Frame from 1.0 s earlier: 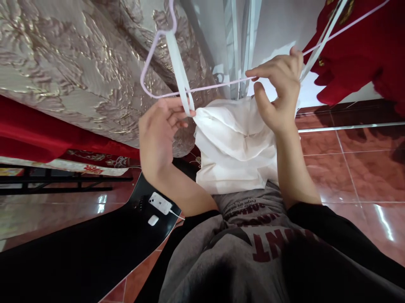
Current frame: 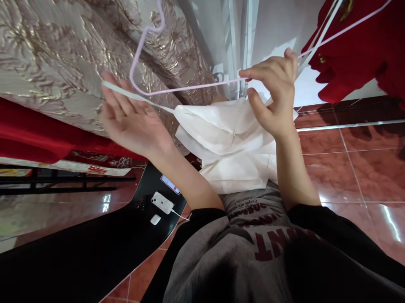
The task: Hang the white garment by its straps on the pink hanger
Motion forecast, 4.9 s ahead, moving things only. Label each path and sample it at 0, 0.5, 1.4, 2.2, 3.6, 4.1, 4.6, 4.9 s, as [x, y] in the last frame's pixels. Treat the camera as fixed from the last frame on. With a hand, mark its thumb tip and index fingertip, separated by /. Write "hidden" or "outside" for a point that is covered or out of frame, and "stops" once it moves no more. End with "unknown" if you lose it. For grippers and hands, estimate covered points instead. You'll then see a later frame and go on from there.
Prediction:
pink plastic hanger: [237, 81] [230, 75] [239, 72] [251, 73] [240, 73] [246, 77] [243, 67] [236, 79]
white strappy garment: [234, 143] [235, 146] [242, 143] [243, 144] hidden hidden [243, 143] [237, 144]
left hand: [104, 110]/[112, 83] [162, 81]/[165, 79] [182, 83]/[179, 82] [167, 37]/outside [146, 82]/[165, 89] [151, 81]/[170, 90] [168, 83]/[190, 90] [168, 104]/[195, 108]
right hand: [250, 92]/[238, 79] [315, 60]/[353, 0] [309, 63]/[296, 39] [296, 64]/[268, 68] unknown

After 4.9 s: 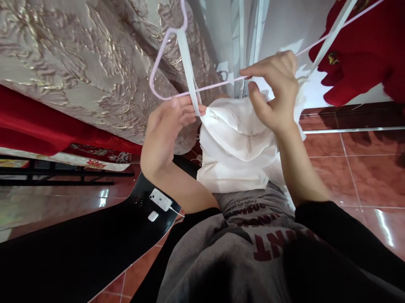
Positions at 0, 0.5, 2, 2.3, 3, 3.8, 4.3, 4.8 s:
pink plastic hanger: [244, 77] [248, 79] [245, 76] [257, 68] [260, 74] [256, 65] [248, 69] [253, 58]
white strappy garment: [242, 143] [242, 145] [250, 144] [255, 143] [242, 146] [248, 146] [253, 142] [248, 147]
left hand: [175, 99]/[202, 105] [68, 71]/[117, 35] [160, 81]/[174, 81] [174, 83]/[186, 77] [154, 75]/[137, 54] [146, 74]/[177, 80] [139, 71]/[171, 83] [177, 78]/[183, 71]

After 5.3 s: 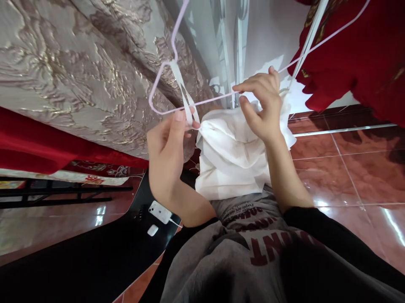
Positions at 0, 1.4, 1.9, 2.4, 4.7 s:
pink plastic hanger: [237, 93] [237, 90] [238, 90] [245, 85] [235, 82]
white strappy garment: [235, 153] [238, 152] [242, 148] [247, 150] [239, 151]
left hand: [179, 116]/[200, 118] [164, 99]/[181, 94] [162, 98]/[177, 95] [170, 97]/[184, 94] [161, 100]/[180, 100]
right hand: [243, 100]/[235, 94] [290, 81]/[288, 76] unknown

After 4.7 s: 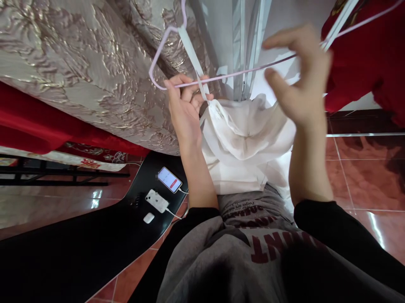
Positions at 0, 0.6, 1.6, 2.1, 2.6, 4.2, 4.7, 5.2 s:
pink plastic hanger: [253, 70] [254, 81] [255, 78] [252, 79] [254, 78] stops
left hand: [168, 82]/[189, 84] [42, 16]/outside [182, 77]/[188, 81] [189, 80]/[194, 81] [192, 81]/[197, 81] [161, 74]/[178, 82] [174, 74]/[189, 81] [175, 78]/[190, 82]
right hand: [269, 70]/[265, 53] [263, 94]/[256, 81] [325, 61]/[315, 67] unknown

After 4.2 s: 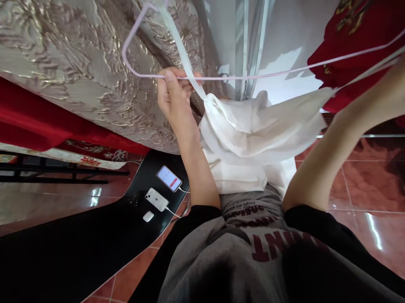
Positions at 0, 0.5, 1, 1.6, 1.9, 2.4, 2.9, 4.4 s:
pink plastic hanger: [256, 77] [260, 76] [258, 75] [259, 79] [260, 73] [261, 76] [256, 76] [265, 74]
white strappy garment: hidden hidden [251, 144] [250, 147] [251, 147] [246, 147] [240, 147] [256, 148]
left hand: [165, 71]/[183, 80] [178, 71]/[193, 79] [179, 76]/[194, 80] [179, 76]/[192, 82] [184, 77]/[198, 79] [175, 81]/[204, 92] [168, 85]/[171, 71] [200, 80]/[204, 68]

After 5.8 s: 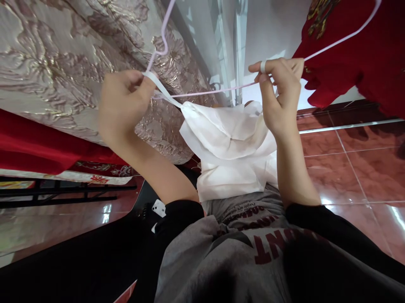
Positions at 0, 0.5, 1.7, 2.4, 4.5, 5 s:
pink plastic hanger: [244, 86] [239, 90] [234, 85] [236, 90] [227, 90] [232, 92]
left hand: [154, 80]/[155, 88] [149, 66]/[152, 69] [162, 94]/[176, 98] [80, 86]/[117, 53] [167, 95]/[183, 98] [159, 96]/[176, 98]

